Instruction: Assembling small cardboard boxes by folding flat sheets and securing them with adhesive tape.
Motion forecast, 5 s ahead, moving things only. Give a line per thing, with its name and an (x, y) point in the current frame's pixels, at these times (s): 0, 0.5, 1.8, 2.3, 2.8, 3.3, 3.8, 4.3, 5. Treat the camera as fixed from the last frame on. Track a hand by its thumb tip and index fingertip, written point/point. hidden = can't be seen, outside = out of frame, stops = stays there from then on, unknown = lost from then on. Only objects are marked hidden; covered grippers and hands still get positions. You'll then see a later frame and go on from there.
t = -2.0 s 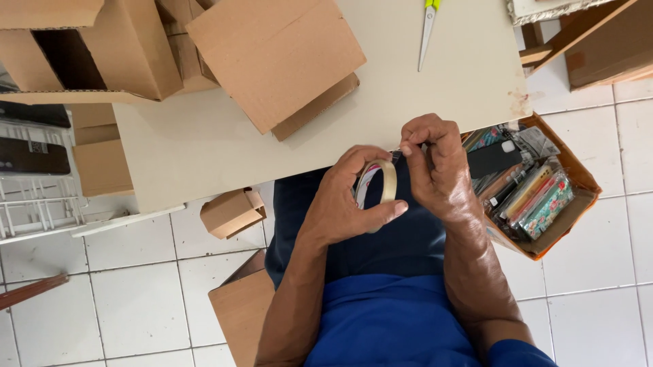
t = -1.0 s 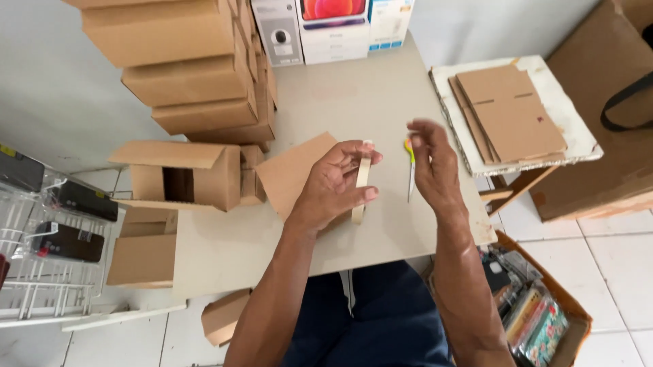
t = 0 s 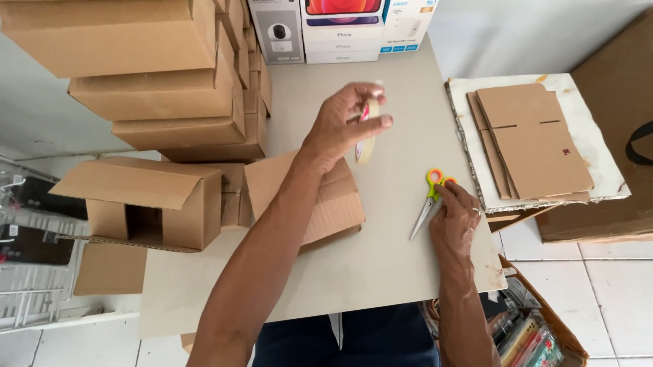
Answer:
roll of clear adhesive tape: (366, 133) (417, 234) (405, 239) (405, 249) (405, 250) (405, 253) (403, 251) (404, 250) (402, 244)
yellow-green and orange scissors: (432, 199) (424, 188) (477, 238) (468, 242) (461, 237) (466, 238) (468, 213) (429, 221) (429, 221)
left hand: (390, 126)/(382, 93) (436, 250)/(439, 202) (414, 244)/(416, 204) (413, 255)/(420, 212) (414, 256)/(422, 213) (415, 260)/(421, 214) (413, 257)/(418, 208) (417, 263)/(418, 205) (401, 232)/(406, 203)
right hand: (447, 205)/(436, 189) (432, 195)/(439, 188) (494, 263)/(483, 239) (498, 261)/(478, 239) (492, 255)/(471, 233) (494, 251)/(475, 234) (484, 228)/(483, 223) (423, 214)/(417, 208) (389, 272)/(390, 260)

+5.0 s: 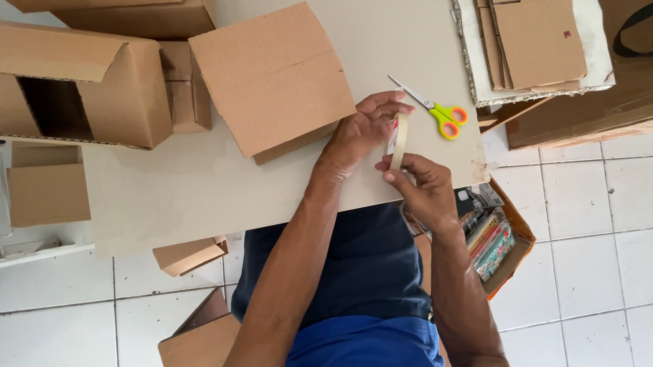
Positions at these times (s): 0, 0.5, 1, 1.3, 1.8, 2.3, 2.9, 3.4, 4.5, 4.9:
roll of clear adhesive tape: (396, 142) (393, 151) (396, 148) (408, 150) (416, 150) (418, 151) (428, 160) (424, 157) (421, 165) (421, 165)
left hand: (397, 126)/(402, 93) (394, 117)/(395, 101) (395, 113)/(392, 100) (385, 109)/(384, 96) (390, 111)/(393, 93) (381, 112)/(402, 102) (372, 105)/(371, 74) (377, 108)/(386, 78) (375, 111)/(400, 116) (374, 111)/(403, 113)
right hand: (380, 175)/(381, 161) (380, 183)/(379, 173) (389, 178)/(389, 168) (398, 176)/(403, 164) (401, 174)/(408, 161) (410, 174)/(415, 163) (412, 184)/(415, 177) (413, 184)/(412, 172) (401, 108)/(403, 109) (418, 103)/(410, 110)

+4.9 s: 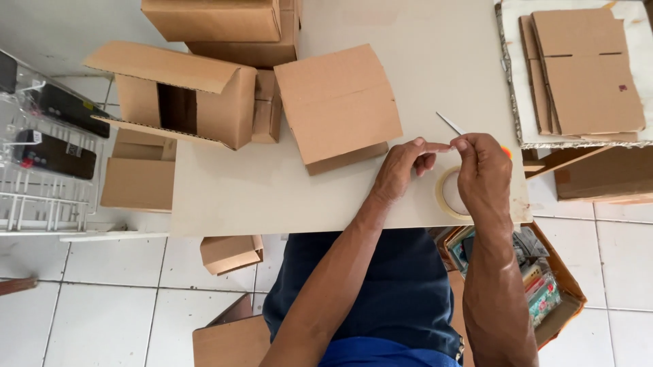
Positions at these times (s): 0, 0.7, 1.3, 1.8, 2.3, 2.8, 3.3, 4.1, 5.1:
small brown cardboard box: (339, 108) (336, 109) (351, 136) (367, 142) (381, 132) (394, 124) (373, 120) (380, 117) (382, 145)
left hand: (421, 141)/(448, 146) (356, 96)/(319, 21) (352, 164)/(357, 145) (369, 175)/(380, 139) (381, 155)/(389, 117) (351, 122)/(339, 79) (340, 108)/(325, 62) (349, 116)/(322, 72) (379, 206)/(299, 104)
right hand: (464, 138)/(455, 143) (427, 131)/(446, 108) (385, 177)/(417, 136) (391, 175)/(439, 139) (397, 162)/(443, 133) (407, 168)/(457, 146) (401, 164)/(452, 136) (430, 142)/(464, 124) (415, 179)/(478, 139)

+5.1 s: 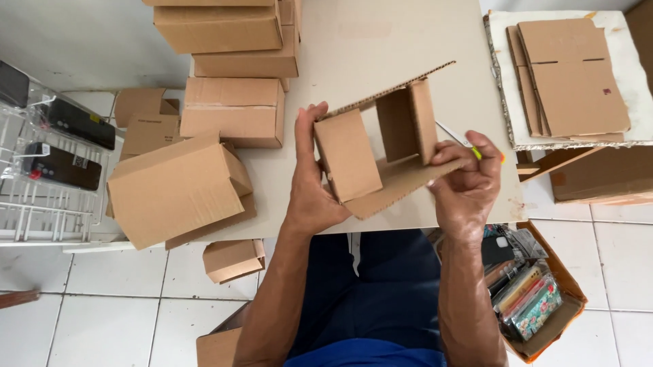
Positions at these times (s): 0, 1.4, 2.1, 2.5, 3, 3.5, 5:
small brown cardboard box: (383, 145) (374, 152) (363, 151) (363, 152) (359, 152) stops
left hand: (381, 200)/(304, 105) (355, 157)/(339, 123) (341, 146)/(339, 150) (339, 149)/(333, 138) (289, 138)/(331, 128) (286, 137)/(332, 146) (375, 182)/(361, 145)
right hand: (416, 175)/(473, 135) (393, 171)/(436, 138) (382, 154)/(429, 129) (389, 155)/(431, 119) (384, 155)/(426, 121) (383, 154)/(428, 119) (385, 152)/(423, 122)

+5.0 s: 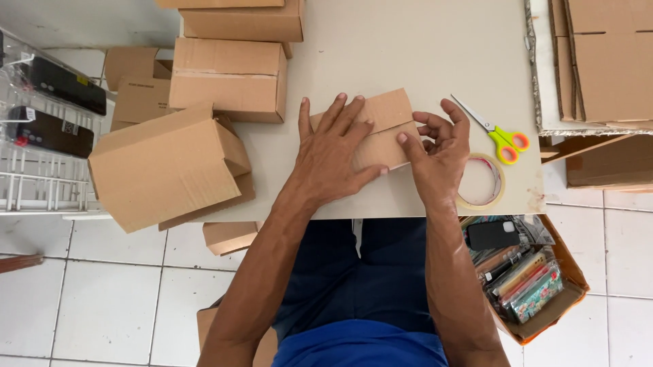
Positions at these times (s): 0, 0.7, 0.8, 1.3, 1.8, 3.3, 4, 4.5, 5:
small brown cardboard box: (367, 133) (364, 137) (364, 136) (361, 137) (361, 135) (358, 146) stops
left hand: (386, 171)/(372, 128) (394, 170)/(390, 124) (390, 171)/(395, 122) (398, 168)/(401, 116) (395, 174)/(400, 119) (389, 182)/(392, 134) (389, 182)/(403, 123) (389, 181)/(407, 130) (388, 181)/(400, 133)
right hand: (398, 135)/(444, 103) (402, 134)/(442, 106) (403, 133)/(437, 105) (402, 133)/(430, 107) (401, 134)/(438, 105) (433, 127)/(419, 126) (424, 140)/(408, 126) (424, 141)/(407, 126) (419, 135)/(408, 129)

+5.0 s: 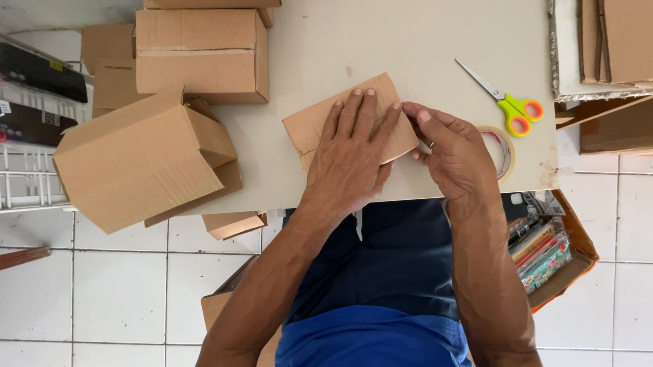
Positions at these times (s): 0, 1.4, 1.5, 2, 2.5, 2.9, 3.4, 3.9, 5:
small brown cardboard box: (351, 125) (346, 131) (348, 131) (351, 129) (366, 137) (372, 143) stops
left hand: (386, 164)/(397, 110) (392, 168)/(393, 110) (396, 169)/(393, 109) (350, 123)/(335, 91) (342, 142)/(343, 124) (375, 121)/(354, 79) (373, 121)/(365, 79) (373, 122)/(375, 102) (379, 123)/(376, 93)
right hand: (419, 112)/(406, 105) (407, 113)/(400, 103) (414, 119)/(426, 96) (386, 161)/(405, 135) (399, 135)/(401, 113) (393, 131)/(395, 111) (386, 82)/(380, 86) (373, 78)/(383, 94) (388, 89)/(376, 96)

